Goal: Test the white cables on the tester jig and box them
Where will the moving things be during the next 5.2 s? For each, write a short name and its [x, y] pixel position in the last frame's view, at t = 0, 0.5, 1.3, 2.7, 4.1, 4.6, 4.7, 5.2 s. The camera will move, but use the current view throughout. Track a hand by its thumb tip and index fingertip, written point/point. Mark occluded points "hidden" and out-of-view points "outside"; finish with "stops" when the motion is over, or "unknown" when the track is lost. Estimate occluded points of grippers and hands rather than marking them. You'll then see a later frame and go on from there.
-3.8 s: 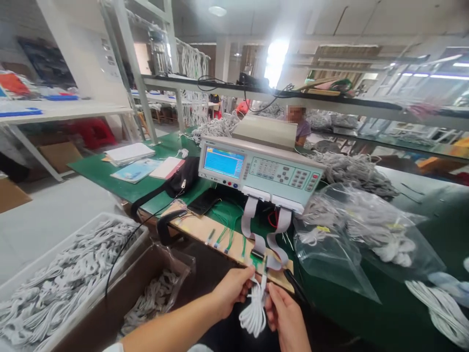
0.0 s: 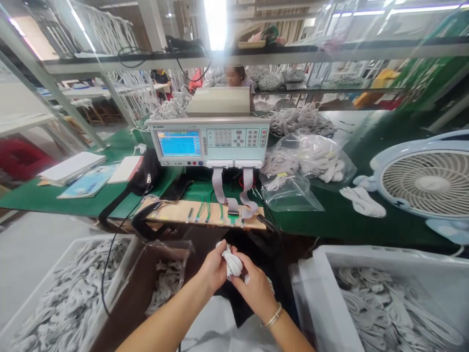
coiled white cable: [232, 263] [236, 263] [241, 270] [240, 247] [235, 242] [224, 258] hidden hidden
coiled white cable: [270, 286] [250, 269] hidden [256, 262] [247, 254] [244, 285] [246, 278] [232, 260]
left hand: [226, 239]/[231, 246] [238, 254]/[239, 250] [243, 255]/[242, 256] [234, 227]/[232, 237] [228, 218]/[237, 227] [231, 263]/[231, 251] [216, 275]/[215, 266] [241, 260]/[238, 246]
right hand: [238, 276]/[234, 252] [245, 253]/[246, 246] [242, 249]/[244, 247] [245, 237]/[243, 236] [237, 225]/[234, 225] [229, 253]/[229, 262] [235, 249]/[233, 253] [241, 244]/[244, 240]

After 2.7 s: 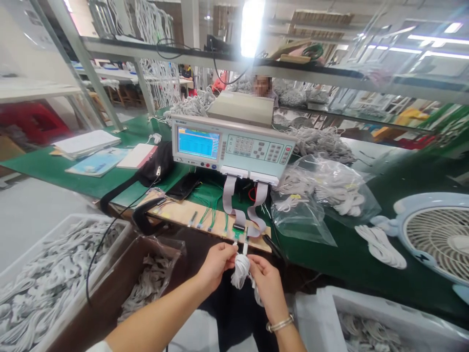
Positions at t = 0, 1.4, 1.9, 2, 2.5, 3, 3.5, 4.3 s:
coiled white cable: [240, 269] [236, 261] [221, 277] hidden hidden hidden hidden hidden
coiled white cable: [256, 291] [248, 279] [238, 315] [241, 306] [228, 280] [244, 282] [240, 275] [239, 269]
left hand: [238, 245]/[233, 254] [234, 233]/[240, 245] [228, 286]/[229, 269] [208, 293]/[208, 281] [239, 284]/[236, 265] [250, 298]/[248, 276] [234, 253]/[233, 257] [236, 246]/[236, 251]
right hand: [249, 259]/[245, 256] [241, 243]/[237, 242] [228, 273]/[226, 282] [234, 269]/[230, 273] [242, 265]/[245, 260] [249, 260]/[246, 260] [245, 249]/[242, 256] [249, 255]/[244, 258]

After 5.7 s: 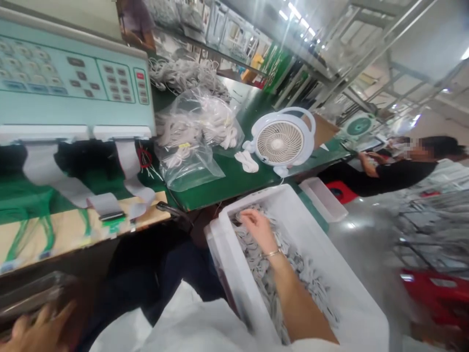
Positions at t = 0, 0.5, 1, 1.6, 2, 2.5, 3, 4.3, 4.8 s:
coiled white cable: hidden hidden hidden [127, 297] [114, 291] [146, 261] [143, 261] [122, 253] [121, 254]
coiled white cable: hidden hidden hidden [164, 282] [174, 244] hidden hidden [150, 237] [150, 247]
right hand: [239, 222]/[234, 217] [238, 231]/[240, 228] unknown

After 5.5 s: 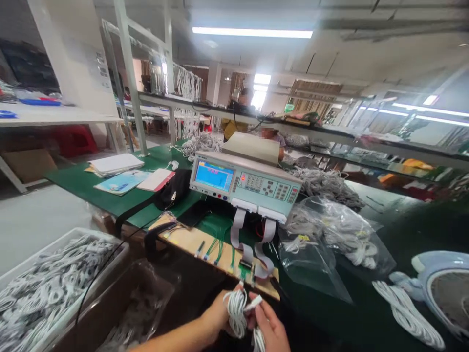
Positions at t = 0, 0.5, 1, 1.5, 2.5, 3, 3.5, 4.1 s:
coiled white cable: [237, 312] [245, 322] [244, 324] [240, 315] hidden hidden hidden hidden
coiled white cable: [258, 339] [259, 343] [258, 334] [258, 326] [235, 333] [242, 310] [250, 323] [249, 317]
left hand: [240, 280]/[250, 311] [239, 284]/[239, 306] [241, 282]/[241, 295] [241, 270]/[249, 287] outside/[249, 324] [250, 332]/[249, 304] [243, 298]/[244, 303] [238, 289]/[236, 295]
right hand: [254, 302]/[248, 297] [249, 292]/[248, 297] [250, 285]/[248, 289] [252, 285]/[248, 289] [243, 298]/[235, 309] [250, 308]/[245, 308] [252, 297]/[246, 295] [250, 289]/[244, 287]

